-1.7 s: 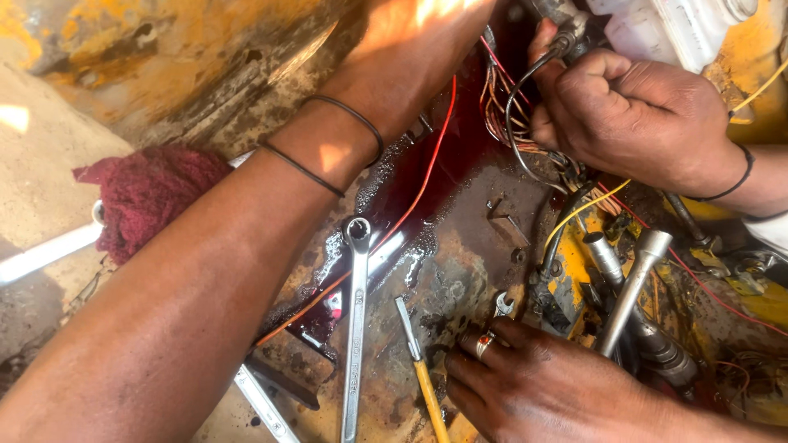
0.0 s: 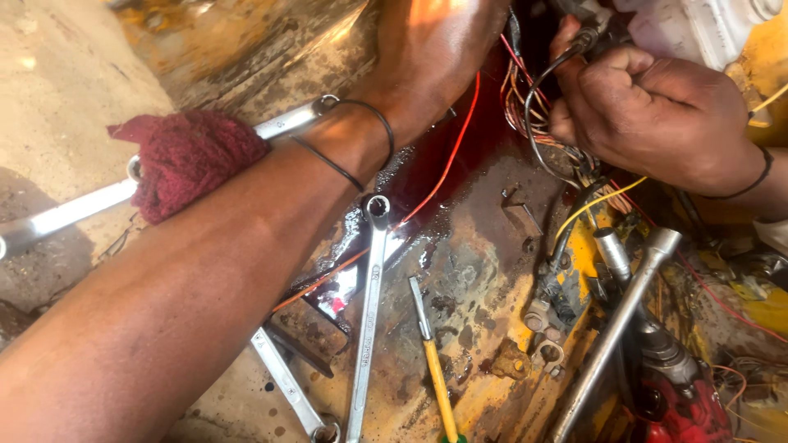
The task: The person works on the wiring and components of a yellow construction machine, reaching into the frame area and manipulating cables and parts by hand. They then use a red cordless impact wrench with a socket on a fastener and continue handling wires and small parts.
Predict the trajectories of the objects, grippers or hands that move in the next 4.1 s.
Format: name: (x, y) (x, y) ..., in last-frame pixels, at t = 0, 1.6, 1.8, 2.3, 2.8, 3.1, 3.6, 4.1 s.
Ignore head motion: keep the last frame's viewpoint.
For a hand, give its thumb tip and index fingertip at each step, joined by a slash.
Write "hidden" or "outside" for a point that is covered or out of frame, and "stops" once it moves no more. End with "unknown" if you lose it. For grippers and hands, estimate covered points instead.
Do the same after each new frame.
right hand: (660, 61)/(631, 22) (506, 50)/(525, 24) (495, 53)/(515, 26) (513, 75)/(514, 83) (613, 71)/(609, 59) (650, 61)/(639, 29) (620, 46)/(599, 31) (594, 76)/(589, 44)

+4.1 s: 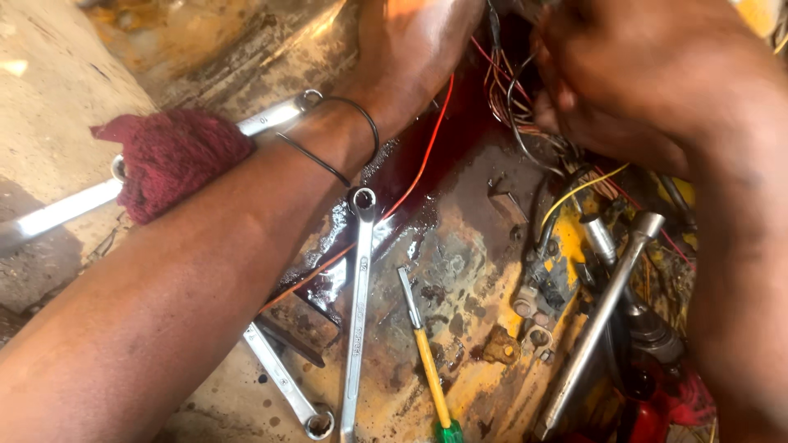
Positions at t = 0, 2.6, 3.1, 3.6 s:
left hand: (473, 4)/(468, 15) outside/(468, 6) unknown
right hand: (574, 63)/(567, 31) (628, 11)/(631, 6) outside (548, 28)/(537, 40)

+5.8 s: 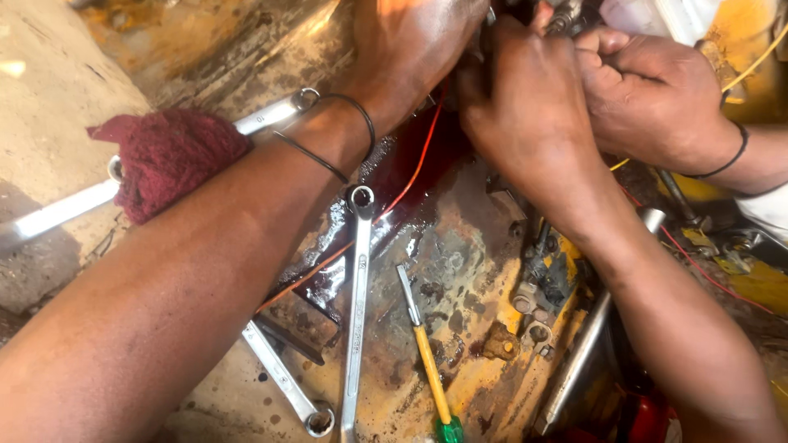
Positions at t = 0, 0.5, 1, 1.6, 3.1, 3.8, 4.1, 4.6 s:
small silver open-end wrench: (488, 20) (493, 36) hidden hidden hidden (489, 38) (488, 33) (487, 26)
right hand: (480, 76)/(498, 67) (506, 75)/(504, 103) (552, 96)/(545, 113) (534, 68)/(527, 66) (592, 48)/(570, 55) (495, 89)/(502, 78) (540, 90)/(533, 95) (557, 81)/(546, 96)

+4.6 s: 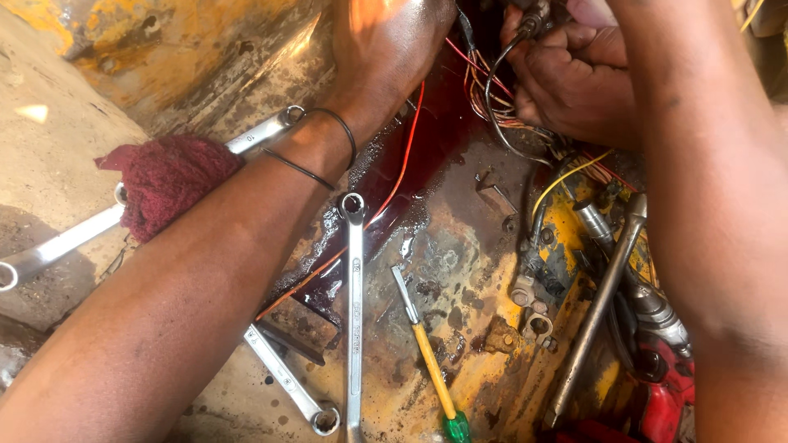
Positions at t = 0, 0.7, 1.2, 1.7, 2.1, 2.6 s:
right hand: (536, 77)/(528, 92) (468, 68)/(482, 76) (503, 44)/outside (573, 35)/(547, 25) (581, 36)/(549, 17) (554, 37)/(541, 10)

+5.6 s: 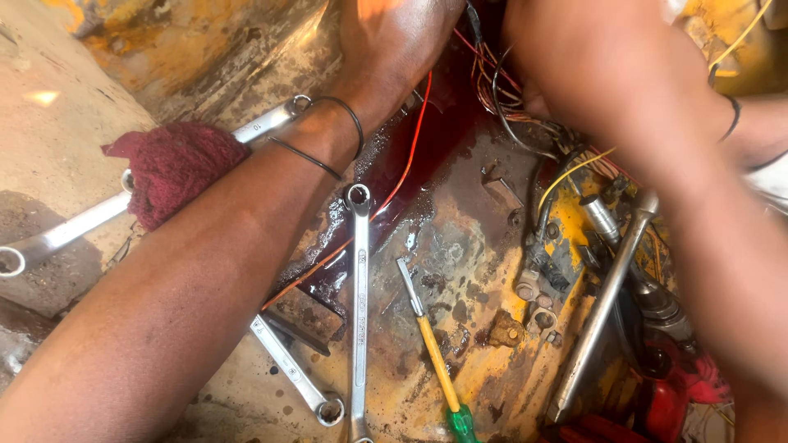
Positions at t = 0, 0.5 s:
right hand: (553, 48)/(556, 27) (481, 98)/(499, 101)

